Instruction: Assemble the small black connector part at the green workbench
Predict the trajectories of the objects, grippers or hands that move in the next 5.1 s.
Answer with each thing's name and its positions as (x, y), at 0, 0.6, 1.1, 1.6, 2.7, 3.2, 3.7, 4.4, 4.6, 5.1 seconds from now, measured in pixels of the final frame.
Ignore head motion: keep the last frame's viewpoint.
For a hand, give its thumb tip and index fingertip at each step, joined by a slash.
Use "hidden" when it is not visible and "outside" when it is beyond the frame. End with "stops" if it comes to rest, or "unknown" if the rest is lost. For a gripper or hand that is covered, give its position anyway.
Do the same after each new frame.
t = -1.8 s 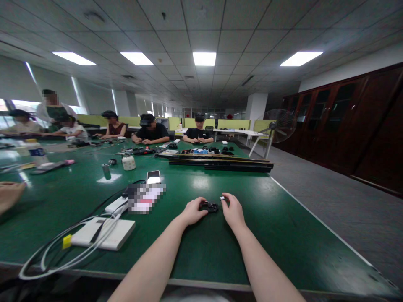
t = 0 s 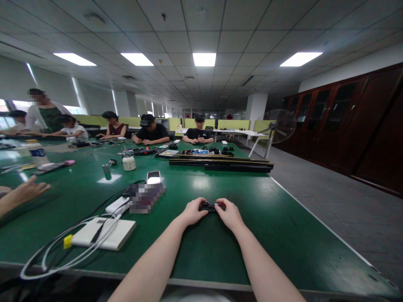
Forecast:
black plastic connector housing: (208, 206) (208, 206) (208, 207) (208, 208) (174, 198) (175, 197) (175, 197) (178, 199) (183, 199) (197, 200)
small black and silver insert: (215, 205) (213, 206) (212, 209) (211, 208) (175, 199) (175, 197) (176, 197) (179, 200) (184, 200) (199, 201)
left hand: (206, 212)/(207, 203) (206, 213)/(207, 203) (206, 212)/(207, 204) (205, 212)/(207, 204) (168, 203)/(171, 193) (170, 202)/(172, 193) (170, 202)/(172, 193) (173, 204)/(175, 195) (178, 203)/(179, 195) (194, 203)/(195, 198)
right hand: (217, 206)/(215, 202) (214, 208)/(212, 204) (213, 211)/(211, 208) (212, 213)/(209, 207) (176, 203)/(175, 195) (176, 202)/(176, 194) (177, 202)/(176, 195) (181, 204)/(180, 196) (186, 204)/(183, 196) (199, 203)/(198, 196)

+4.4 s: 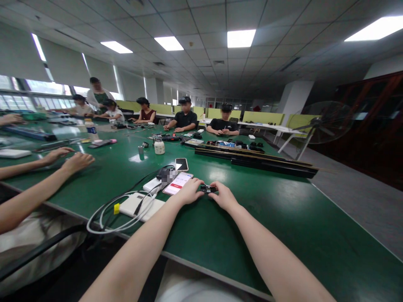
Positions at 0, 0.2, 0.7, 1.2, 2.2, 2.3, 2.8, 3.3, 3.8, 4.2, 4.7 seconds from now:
black plastic connector housing: (208, 190) (212, 191) (228, 195) (234, 198) (233, 202) stops
small black and silver insert: (208, 190) (214, 191) (229, 196) (235, 197) (247, 199) (248, 198) (252, 194) (258, 193) (261, 192) (259, 192) (242, 201)
left hand: (203, 193)/(205, 185) (208, 194)/(209, 186) (225, 197)/(224, 191) (231, 201)/(232, 194) (229, 206)/(231, 195) (229, 206)/(230, 195) (230, 206)/(231, 196) (231, 206)/(231, 197) stops
right hand: (210, 195)/(209, 187) (215, 196)/(213, 188) (229, 198)/(228, 191) (236, 202)/(235, 197) (245, 201)/(246, 198) (247, 200)/(248, 197) (251, 197)/(251, 194) (257, 194)/(257, 190) (259, 194)/(259, 189) (258, 194)/(259, 187) (243, 204)/(242, 200)

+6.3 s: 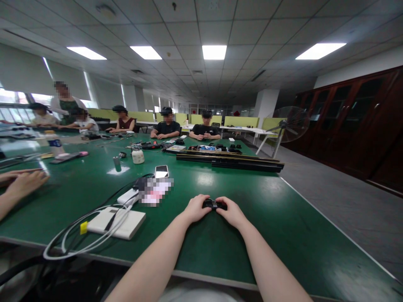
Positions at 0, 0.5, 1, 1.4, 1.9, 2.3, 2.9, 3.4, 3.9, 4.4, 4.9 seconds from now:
small black and silver insert: (215, 205) (215, 204) (215, 205) (215, 205) (215, 204) (215, 203) (215, 202) (217, 201) (221, 197) (227, 193) (231, 190)
right hand: (218, 210)/(215, 202) (218, 210)/(215, 202) (216, 209)/(216, 204) (216, 208)/(216, 204) (217, 208)/(216, 204) (217, 207)/(216, 204) (217, 207)/(216, 204) (217, 205)/(216, 202) (221, 200)/(219, 195) (226, 194)/(225, 189) (230, 192)/(230, 188)

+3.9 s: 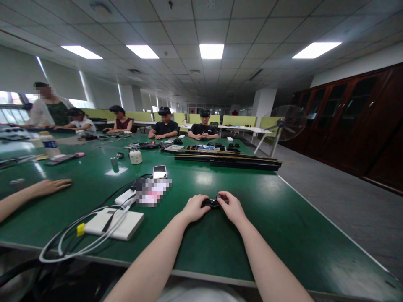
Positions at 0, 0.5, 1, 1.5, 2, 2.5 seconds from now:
small black and silver insert: (219, 196) (224, 191) (229, 189) (234, 188) (237, 185) (238, 186)
right hand: (219, 198)/(217, 194) (224, 193)/(223, 188) (228, 191)/(227, 186) (232, 189)/(233, 185) (236, 188)/(238, 183) (237, 187)/(238, 183)

